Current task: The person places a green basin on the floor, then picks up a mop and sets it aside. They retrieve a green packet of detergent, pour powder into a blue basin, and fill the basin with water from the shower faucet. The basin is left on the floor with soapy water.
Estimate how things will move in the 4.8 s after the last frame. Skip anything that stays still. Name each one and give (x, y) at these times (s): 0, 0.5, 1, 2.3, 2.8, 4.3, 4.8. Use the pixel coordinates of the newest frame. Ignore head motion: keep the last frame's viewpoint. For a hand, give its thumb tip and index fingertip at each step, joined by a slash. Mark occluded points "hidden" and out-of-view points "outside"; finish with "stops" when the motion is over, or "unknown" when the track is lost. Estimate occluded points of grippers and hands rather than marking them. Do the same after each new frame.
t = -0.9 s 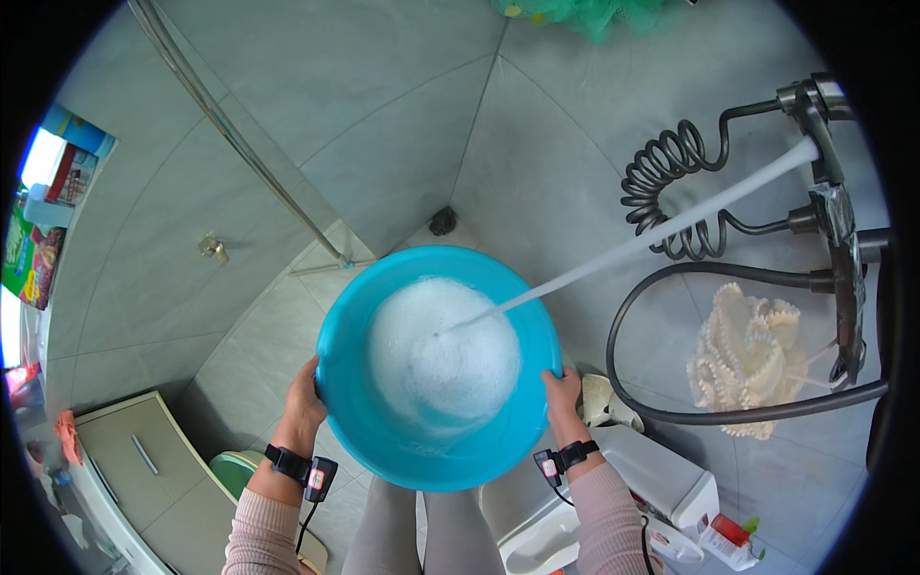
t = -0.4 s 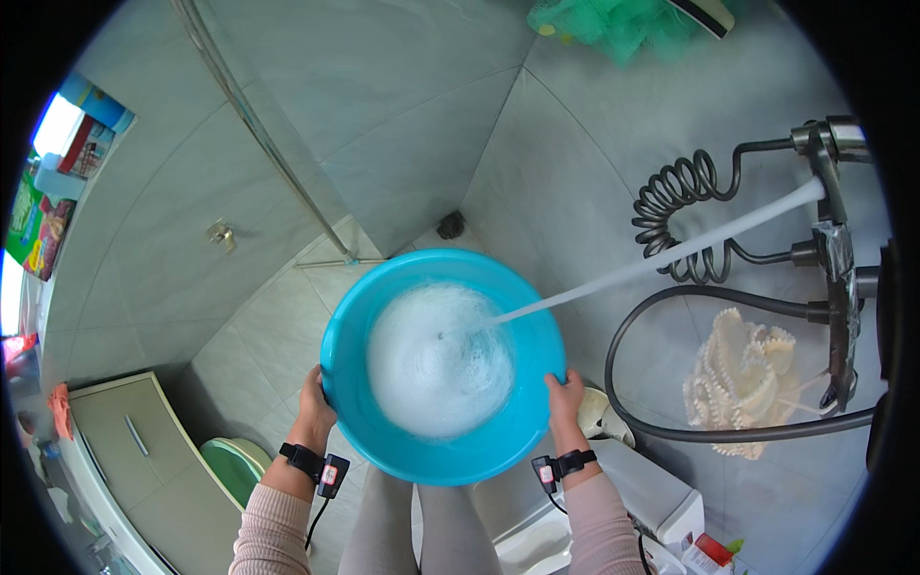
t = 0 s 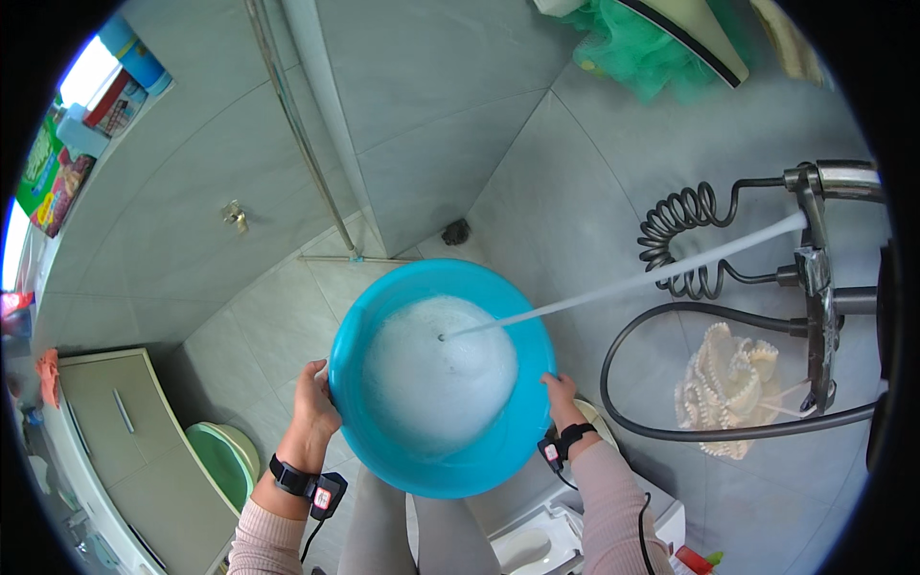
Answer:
blue plastic basin: (441, 378) (453, 363) (424, 365) (417, 351) (411, 346) stops
left hand: (325, 361)/(350, 365) (341, 368)/(358, 370) (304, 381)/(331, 384) (337, 338)/(352, 340) (351, 356)/(339, 356) unknown
right hand: (542, 377)/(545, 380) (550, 352)/(556, 352) (530, 349)/(534, 350) (491, 363)/(493, 361) (484, 377)/(496, 370) outside outside

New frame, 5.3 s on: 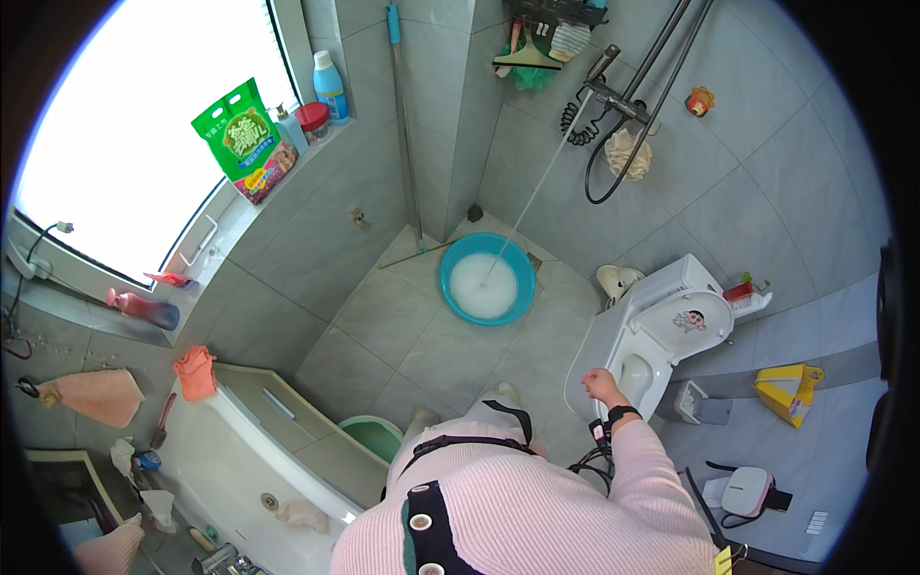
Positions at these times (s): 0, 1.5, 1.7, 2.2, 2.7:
right hand: (584, 379)/(582, 382) (580, 358)/(580, 362) (579, 353)/(579, 356) (541, 320)/(542, 323) (586, 340)/(585, 342)

